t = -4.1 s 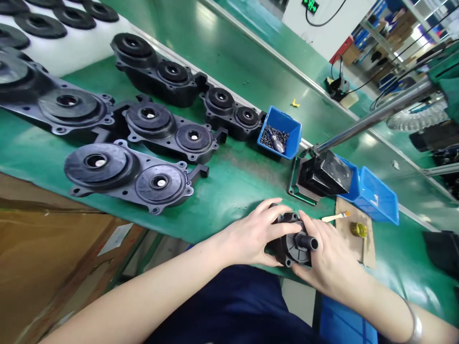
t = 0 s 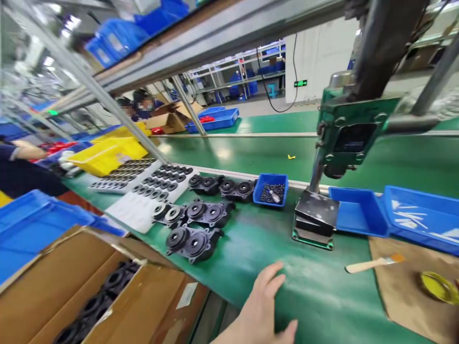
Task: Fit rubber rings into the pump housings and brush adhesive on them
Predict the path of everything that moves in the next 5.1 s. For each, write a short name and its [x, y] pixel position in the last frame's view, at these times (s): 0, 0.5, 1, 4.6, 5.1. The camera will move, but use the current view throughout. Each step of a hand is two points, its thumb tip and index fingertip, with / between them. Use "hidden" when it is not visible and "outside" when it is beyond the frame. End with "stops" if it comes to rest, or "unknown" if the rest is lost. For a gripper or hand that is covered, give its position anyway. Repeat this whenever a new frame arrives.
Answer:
black twin-chamber pump housing: [194, 243] [189, 243] [237, 278] hidden [315, 296]
left hand: [288, 316]/[280, 276] [178, 255]/[193, 224] [231, 283]/[234, 254] unknown

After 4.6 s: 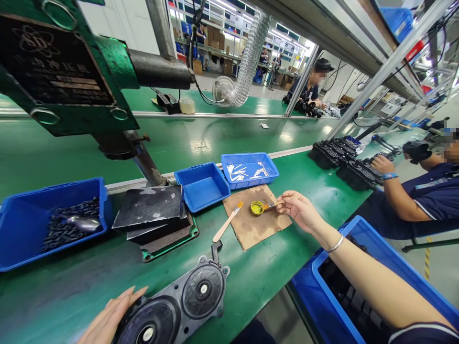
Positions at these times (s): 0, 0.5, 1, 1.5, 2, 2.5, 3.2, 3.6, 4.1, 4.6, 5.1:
black twin-chamber pump housing: hidden [178, 315] [172, 321] [168, 322] [171, 321] [171, 323] [169, 323] [171, 322] [168, 323] [166, 325] [170, 322]
wooden-handled adhesive brush: [275, 204] [258, 236] [202, 270] [197, 273] [226, 282] outside outside outside [177, 341] [158, 343] [177, 284]
right hand: [283, 199]/[284, 197] [272, 223]/[269, 224] [210, 274]/[195, 282] [209, 275]/[196, 285] [237, 285]/[222, 296] outside outside outside [204, 342]/outside [187, 332]/outside [187, 282]/[185, 277]

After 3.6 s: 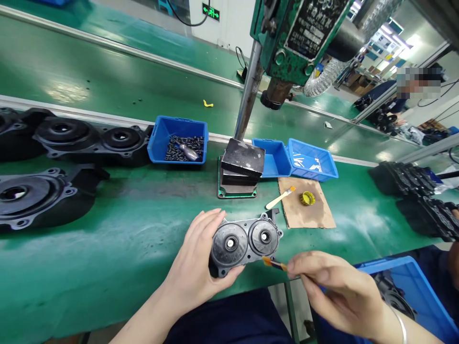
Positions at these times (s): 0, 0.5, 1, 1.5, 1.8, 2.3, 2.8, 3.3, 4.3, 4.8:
wooden-handled adhesive brush: [291, 271] [271, 252] [268, 244] [274, 217] [275, 214] [284, 209] [281, 222] [271, 221] [263, 298] [264, 276]
left hand: [236, 255]/[225, 216] [235, 256]/[224, 216] [235, 256]/[226, 215] [235, 254]/[226, 215] [233, 253]/[226, 214] [232, 253]/[226, 214] [231, 254]/[225, 215] [232, 254]/[221, 213] [233, 265]/[212, 214] [229, 265]/[213, 216]
right hand: [308, 280]/[313, 283] [281, 265]/[279, 270] [277, 250]/[273, 250] [275, 219]/[282, 214] [278, 216]/[283, 215] [283, 212]/[286, 208] [278, 227]/[283, 223] [274, 226]/[285, 229] [272, 323]/[258, 317] [269, 302]/[261, 311]

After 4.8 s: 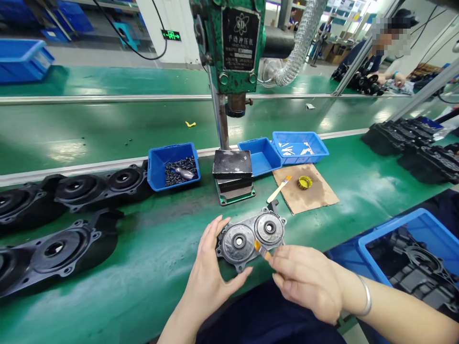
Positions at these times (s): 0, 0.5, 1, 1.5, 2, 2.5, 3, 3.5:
black twin-chamber pump housing: [252, 237] [253, 236] [253, 236] [253, 236] [253, 237] [244, 231] [236, 242] [244, 236]
wooden-handled adhesive brush: [271, 260] [270, 261] [262, 278] [254, 276] [235, 279] [225, 258] [213, 232] [237, 200]
left hand: [244, 260]/[217, 222] [245, 260]/[219, 223] [246, 261]/[218, 223] [244, 264]/[217, 224] [244, 266]/[204, 225] stops
right hand: [279, 279]/[275, 289] [278, 285]/[276, 297] [271, 298]/[263, 306] [264, 298]/[253, 293] [248, 312]/[233, 309] [235, 278]/[228, 287] [217, 226]/[218, 224] [233, 198]/[238, 196]

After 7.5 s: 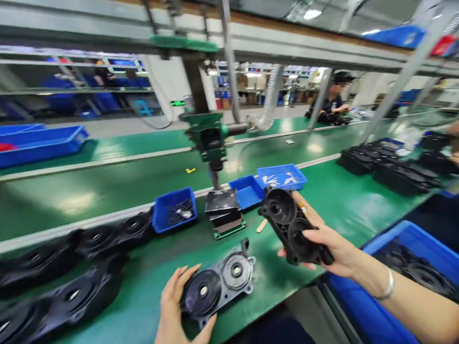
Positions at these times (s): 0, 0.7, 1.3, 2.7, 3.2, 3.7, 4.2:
black twin-chamber pump housing: [219, 284] [218, 286] [195, 306] [197, 310] [195, 302] [190, 297] [193, 294]
black pump cover with spout: [293, 227] [264, 234] [218, 285] [206, 296] [202, 298] stops
left hand: [207, 304]/[189, 270] [210, 320]/[177, 274] [215, 330]/[173, 272] [212, 333]/[190, 287] [208, 326]/[195, 287] [182, 299]/[169, 273] [185, 298]/[165, 275]
right hand: [303, 233]/[286, 227] [276, 235]/[257, 227] [239, 283]/[216, 279] [224, 317]/[193, 268] [214, 303]/[183, 271] [225, 298]/[197, 271] [224, 306]/[201, 273]

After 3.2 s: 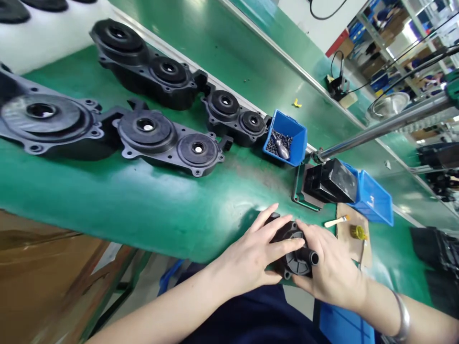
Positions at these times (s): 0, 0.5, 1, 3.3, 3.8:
left hand: [280, 270]/[300, 242] [295, 246]/[266, 199] [290, 244]/[268, 201] [286, 270]/[301, 251] [168, 153]/[198, 115]

